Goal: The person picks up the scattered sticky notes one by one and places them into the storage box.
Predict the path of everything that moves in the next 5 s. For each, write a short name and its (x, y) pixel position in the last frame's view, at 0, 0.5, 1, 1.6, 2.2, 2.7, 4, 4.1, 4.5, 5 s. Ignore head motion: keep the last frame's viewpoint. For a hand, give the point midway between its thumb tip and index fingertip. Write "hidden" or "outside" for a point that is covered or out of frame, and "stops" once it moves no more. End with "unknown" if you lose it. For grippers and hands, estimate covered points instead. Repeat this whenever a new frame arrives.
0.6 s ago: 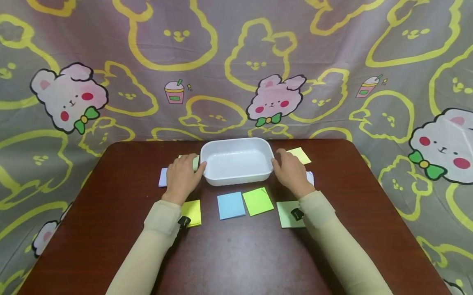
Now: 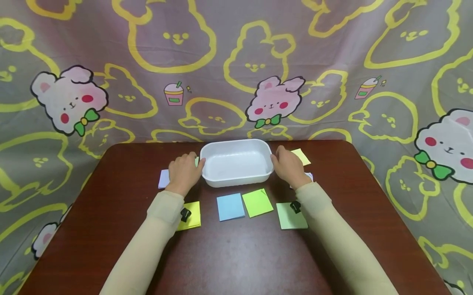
right hand: (275, 157) (273, 159) (272, 160) (273, 163) stops

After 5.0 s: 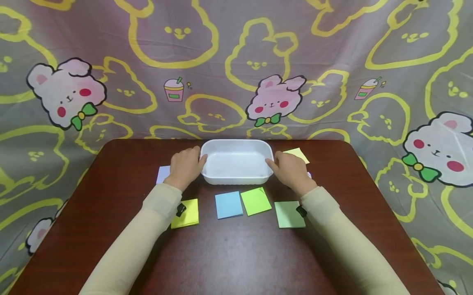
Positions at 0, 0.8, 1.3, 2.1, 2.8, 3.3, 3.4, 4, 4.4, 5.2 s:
left hand: (201, 157) (215, 158) (229, 162) (244, 169) (252, 169) (257, 170) (257, 169) (263, 172) (266, 173) (269, 174)
right hand: (272, 163) (273, 166) (278, 168) (289, 163) (297, 161) (298, 158) (298, 156) (306, 159) (306, 165) (303, 166)

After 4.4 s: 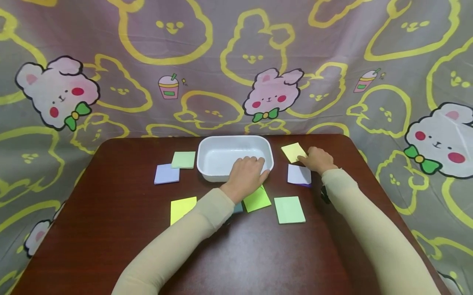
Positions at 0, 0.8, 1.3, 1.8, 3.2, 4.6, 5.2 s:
pale yellow sticky note pad: (294, 152) (294, 152) (293, 150) (295, 150) (300, 148) (295, 145) (291, 143)
right hand: (305, 160) (301, 161) (303, 155) (306, 150) (312, 145) (307, 141) (303, 139)

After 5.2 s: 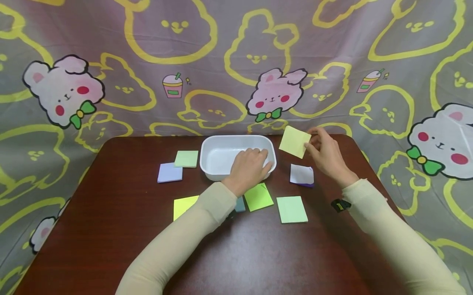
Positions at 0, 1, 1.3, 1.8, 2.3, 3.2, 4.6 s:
pale yellow sticky note pad: (295, 143) (284, 143) (280, 143) (273, 145) (266, 150) (257, 156) (248, 159)
left hand: (268, 160) (256, 158) (253, 157) (248, 154) (244, 153) (241, 154) (236, 156)
right hand: (306, 139) (296, 140) (292, 139) (284, 142) (276, 145) (267, 150) (255, 152)

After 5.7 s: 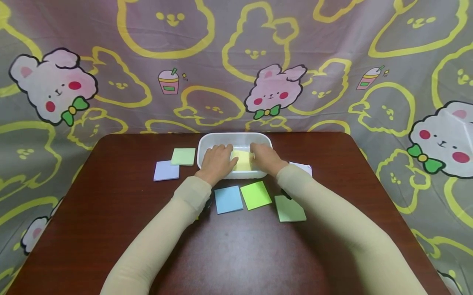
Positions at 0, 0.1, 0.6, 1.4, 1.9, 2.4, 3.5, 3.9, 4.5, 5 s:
left hand: (233, 156) (233, 156) (233, 155) (233, 155) (233, 155) (233, 156) (228, 152) (225, 154) (219, 155) (213, 155)
right hand: (253, 156) (253, 157) (248, 156) (244, 154) (244, 155) (241, 155) (237, 157) (233, 161) (229, 165) (225, 167)

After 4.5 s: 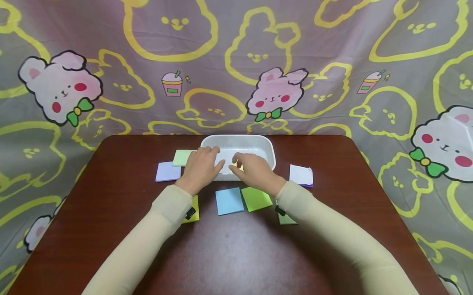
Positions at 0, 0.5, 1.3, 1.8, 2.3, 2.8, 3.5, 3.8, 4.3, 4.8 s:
left hand: (220, 157) (215, 157) (207, 156) (197, 157) (190, 157) (188, 155) stops
right hand: (231, 166) (226, 169) (219, 172) (215, 173) (210, 174) (207, 173) (203, 172) (202, 172) (197, 173) (196, 173)

